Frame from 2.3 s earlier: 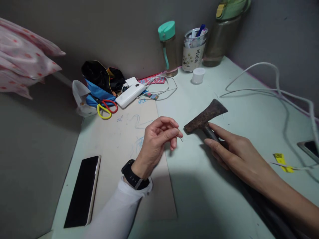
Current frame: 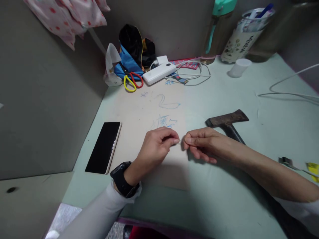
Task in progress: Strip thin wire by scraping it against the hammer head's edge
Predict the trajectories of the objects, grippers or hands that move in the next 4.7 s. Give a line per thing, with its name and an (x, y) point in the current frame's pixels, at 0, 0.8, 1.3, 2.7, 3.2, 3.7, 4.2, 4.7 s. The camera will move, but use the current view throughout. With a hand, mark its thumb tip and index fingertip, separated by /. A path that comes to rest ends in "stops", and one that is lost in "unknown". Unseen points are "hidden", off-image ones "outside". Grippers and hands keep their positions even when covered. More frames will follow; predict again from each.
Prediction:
rusty hammer with dark handle: (227, 120) (228, 122) (212, 129) (195, 133) (211, 123) (233, 116) (225, 122) (250, 112)
short thin wire: (181, 141) (180, 140) (179, 140) (176, 138) (179, 139) (195, 137) (196, 140) (203, 109)
left hand: (177, 138)/(179, 141) (170, 138)/(173, 142) (169, 139)/(173, 142) (170, 138)/(172, 143) (169, 138)/(172, 143) (185, 139)/(185, 143) (187, 139)/(191, 144) (203, 109)/(205, 109)
right hand: (185, 138)/(185, 146) (229, 145)/(232, 137) (206, 151)/(216, 157) (192, 150)/(193, 152) (205, 143)/(214, 147) (225, 131)/(233, 138) (226, 135)/(229, 136) (204, 111)/(199, 120)

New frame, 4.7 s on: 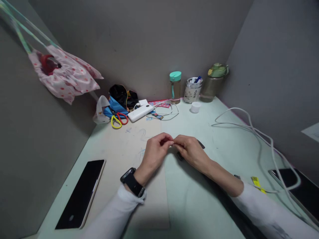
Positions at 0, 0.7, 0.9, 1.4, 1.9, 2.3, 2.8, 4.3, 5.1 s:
rusty hammer with dark handle: (201, 144) (191, 151) (196, 149) (188, 136) (182, 130) (183, 130) (184, 132) (183, 132) (186, 130)
right hand: (175, 144)/(173, 151) (198, 166)/(201, 167) (200, 164)/(203, 162) (184, 148)/(193, 150) (182, 143)/(188, 144) (182, 142)/(187, 143) (185, 143)/(189, 144) stops

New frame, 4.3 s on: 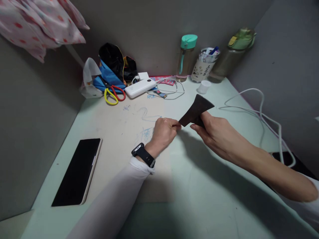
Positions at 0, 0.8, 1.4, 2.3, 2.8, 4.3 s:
rusty hammer with dark handle: (196, 112) (200, 109) (201, 110) (204, 111) (199, 109) (201, 118)

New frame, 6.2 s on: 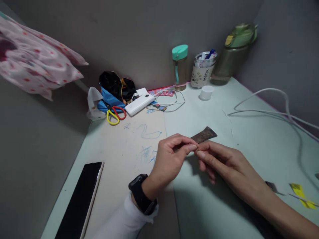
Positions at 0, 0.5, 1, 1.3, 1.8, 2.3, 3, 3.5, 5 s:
rusty hammer with dark handle: (202, 137) (202, 137) (202, 140) (201, 143) (178, 147) (178, 145) (183, 140) (181, 140) (172, 143)
short thin wire: (196, 149) (183, 162) (164, 159) (164, 159) (161, 157) (162, 155) (164, 153) (163, 153) hidden
left hand: (196, 146)/(200, 148) (181, 162)/(182, 163) (156, 157)/(160, 160) (156, 157)/(159, 160) (156, 156)/(160, 159) stops
right hand: (196, 150)/(197, 162) (190, 164)/(188, 170) (203, 159)/(215, 160) (195, 163)/(202, 159) (173, 168)/(180, 165) (172, 166)/(177, 168) (175, 163)/(180, 158) (173, 164)/(180, 163) (170, 163)/(174, 162)

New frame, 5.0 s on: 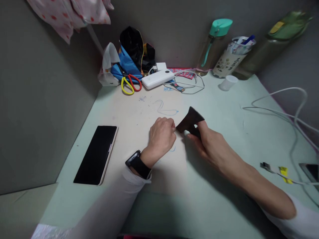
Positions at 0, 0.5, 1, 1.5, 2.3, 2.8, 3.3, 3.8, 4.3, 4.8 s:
rusty hammer with dark handle: (189, 121) (211, 119) (219, 120) (217, 122) (217, 121) (226, 117) (240, 113) (226, 115) (225, 111) (217, 111)
short thin wire: hidden (176, 126) (181, 132) hidden hidden (198, 122) (197, 121) (197, 121) hidden hidden
left hand: (170, 129)/(174, 131) (169, 128)/(174, 130) (173, 130)/(179, 132) (182, 130)/(190, 129) (195, 119)/(200, 119) (196, 120)/(199, 122) (197, 122)/(200, 125) (194, 120)/(199, 123) (193, 120)/(196, 124) (191, 121)/(194, 126)
right hand: (192, 135)/(196, 134) (207, 126)/(209, 129) (218, 132)/(221, 135) (217, 130)/(220, 132) (220, 131)/(221, 132) (224, 127)/(230, 127) (229, 121)/(232, 125) (217, 125)/(220, 129) (219, 121)/(226, 126) (212, 121)/(225, 126)

